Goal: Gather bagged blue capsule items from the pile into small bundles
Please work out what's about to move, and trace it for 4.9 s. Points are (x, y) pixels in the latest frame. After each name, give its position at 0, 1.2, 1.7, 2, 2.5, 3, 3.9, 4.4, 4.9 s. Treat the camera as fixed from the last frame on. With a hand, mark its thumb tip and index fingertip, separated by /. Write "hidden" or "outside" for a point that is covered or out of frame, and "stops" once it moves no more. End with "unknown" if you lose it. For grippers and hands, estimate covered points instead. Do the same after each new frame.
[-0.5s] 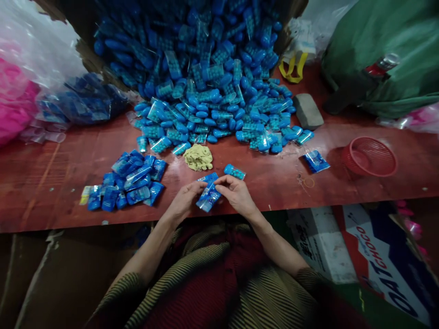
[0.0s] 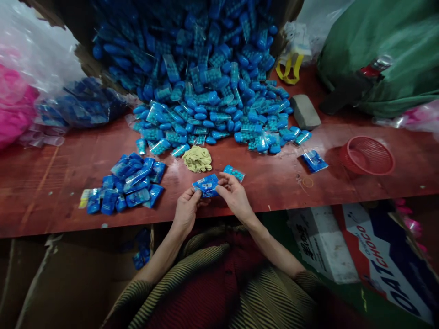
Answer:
blue printed plastic sleeve: (205, 186) (200, 191) (201, 190) (201, 191) (190, 189) (198, 190) (200, 200) (195, 198) hidden
blue capsule-shaped item with teal dots: (234, 173) (235, 167) (221, 187) (219, 188) (205, 198) (208, 198) (210, 204) (205, 201) hidden
left hand: (205, 190)/(204, 190) (193, 186)/(197, 196) (195, 186)/(199, 195) (195, 185)/(199, 195) (195, 187)/(198, 193) (203, 193)/(208, 192) (211, 203)/(218, 201) (208, 202)/(214, 202) (122, 192)/(143, 185)
right hand: (216, 186)/(217, 176) (229, 169)/(228, 161) (226, 193)/(229, 177) (222, 197)/(228, 181) (208, 209)/(210, 196) (212, 204)/(215, 186) (213, 212)/(207, 181) (208, 209)/(201, 189) (213, 187)/(210, 178)

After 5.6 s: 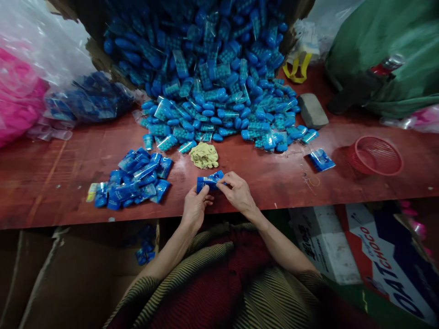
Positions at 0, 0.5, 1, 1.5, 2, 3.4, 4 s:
blue printed plastic sleeve: (209, 182) (209, 183) (215, 179) (220, 178) (214, 181) stops
left hand: (211, 186)/(207, 186) (211, 186)/(210, 188) (199, 164)/(193, 156) (207, 162)/(201, 154) (215, 187)/(217, 189) (213, 180)/(212, 181) (214, 181)/(216, 183)
right hand: (218, 183)/(216, 186) (215, 182)/(219, 187) (227, 182)/(219, 183) (235, 179)/(228, 175) (222, 193)/(213, 193) (217, 178)/(218, 183) (223, 175)/(226, 186)

